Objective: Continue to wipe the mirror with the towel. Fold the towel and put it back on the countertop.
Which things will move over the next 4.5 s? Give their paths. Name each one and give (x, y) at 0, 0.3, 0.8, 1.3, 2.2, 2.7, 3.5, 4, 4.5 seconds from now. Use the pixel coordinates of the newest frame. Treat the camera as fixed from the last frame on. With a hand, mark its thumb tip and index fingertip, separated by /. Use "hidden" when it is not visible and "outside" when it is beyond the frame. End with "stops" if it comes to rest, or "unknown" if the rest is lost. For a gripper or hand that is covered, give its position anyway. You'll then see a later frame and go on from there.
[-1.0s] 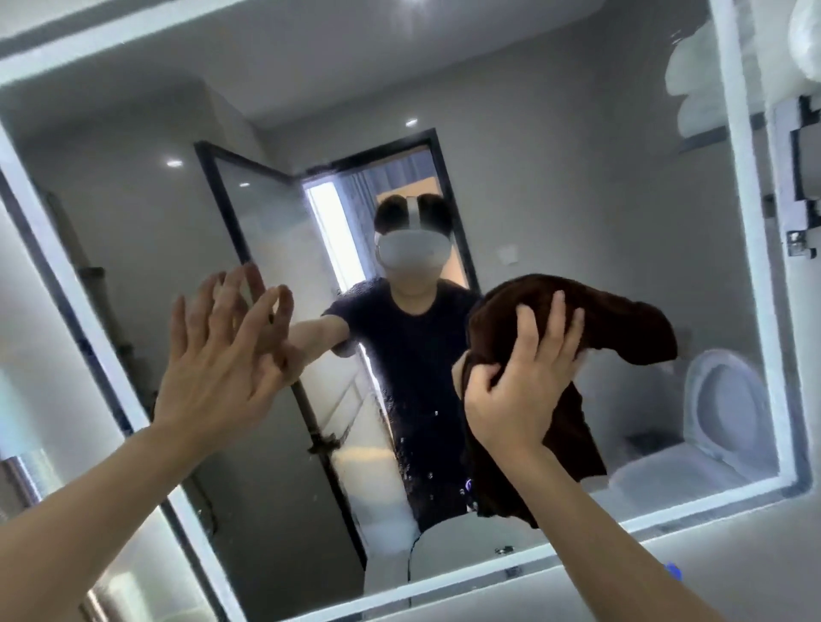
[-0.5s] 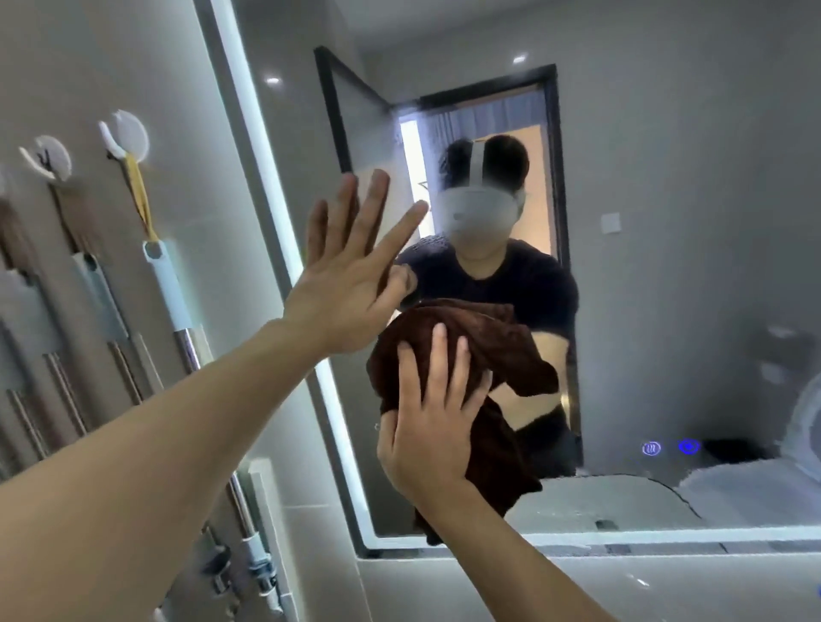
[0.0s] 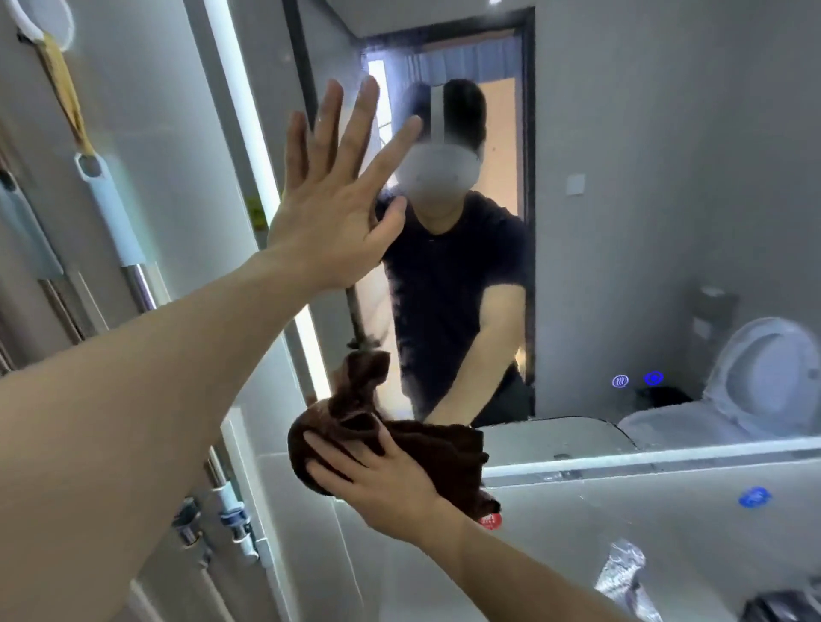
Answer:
dark brown towel: (391, 442) (507, 411) (791, 396) (674, 449) outside outside outside outside hidden
left hand: (402, 197)/(408, 114) (407, 201)/(411, 112) (624, 266)/(689, 199) (630, 272)/(691, 209) (637, 283)/(684, 213) outside outside outside outside
right hand: (361, 480)/(317, 449) (481, 428)/(446, 412) (761, 404)/(778, 364) (645, 444)/(703, 427) outside outside outside unknown

